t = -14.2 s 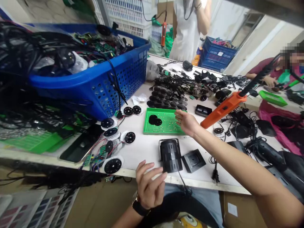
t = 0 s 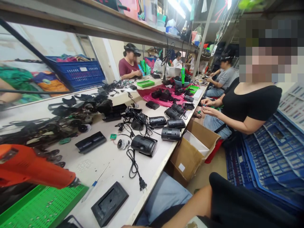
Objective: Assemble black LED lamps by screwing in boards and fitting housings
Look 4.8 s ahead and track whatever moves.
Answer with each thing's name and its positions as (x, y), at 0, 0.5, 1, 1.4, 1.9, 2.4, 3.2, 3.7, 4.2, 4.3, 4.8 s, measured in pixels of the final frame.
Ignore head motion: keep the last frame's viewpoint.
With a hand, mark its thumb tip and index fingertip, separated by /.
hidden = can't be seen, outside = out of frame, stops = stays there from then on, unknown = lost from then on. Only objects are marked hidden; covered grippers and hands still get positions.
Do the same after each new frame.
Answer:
black lamp housing with metal bracket: (68, 224) (68, 224) (68, 224) outside outside outside outside outside outside outside (107, 227)
black rectangular plastic holder: (110, 203) (110, 203) (110, 203) (109, 205) (115, 202) (118, 194) (111, 194) (109, 201) (115, 202) (116, 197) (117, 193)

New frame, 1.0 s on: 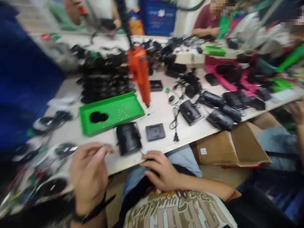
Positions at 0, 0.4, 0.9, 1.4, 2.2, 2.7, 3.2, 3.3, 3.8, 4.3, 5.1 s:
black lamp housing with metal bracket: (128, 139) (125, 138) (128, 137) (127, 144) (135, 152) (138, 147) (140, 143) (143, 138) (136, 140) (131, 144) (108, 145)
orange electric screwdriver: (140, 73) (140, 73) (140, 73) (140, 73) (140, 73) (140, 73) (140, 73) (140, 73) (140, 73) (140, 73) (154, 96)
right hand: (145, 176)/(139, 168) (156, 150)/(150, 144) (157, 141)/(155, 130) (158, 139)/(156, 130) (159, 142)/(161, 128) (154, 138)/(151, 124) (155, 138)/(151, 125) (157, 136)/(152, 125) (155, 130)/(151, 121) (147, 127)/(144, 115) (154, 93)/(139, 92)

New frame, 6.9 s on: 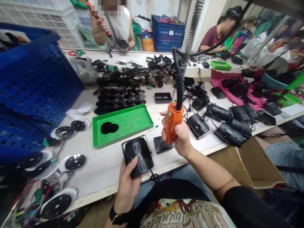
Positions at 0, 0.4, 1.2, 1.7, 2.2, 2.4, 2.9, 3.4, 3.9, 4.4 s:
black lamp housing with metal bracket: (138, 156) (142, 162) (149, 166) (149, 166) (148, 166) (148, 165) (147, 165) (147, 164) (151, 166) (155, 166)
orange electric screwdriver: (173, 123) (178, 121) (200, 150) (192, 143) (189, 132) (190, 136) (191, 145) (194, 151) (196, 150) (192, 157)
left hand: (137, 154)/(135, 147) (143, 162)/(139, 150) (154, 170)/(140, 155) (154, 168)/(143, 155) (154, 165)/(142, 157) (154, 167)/(141, 156) (148, 169)/(142, 156) (148, 166)/(142, 155) (156, 167)/(144, 155) (162, 169)/(149, 154)
right hand: (176, 125)/(164, 119) (163, 135)/(162, 124) (183, 161)/(167, 141) (166, 154)/(158, 142) (158, 143)/(156, 142) (165, 141)/(162, 137) (177, 143)/(171, 143) (180, 151)/(172, 144) (195, 150)/(181, 146) (182, 158)/(169, 148)

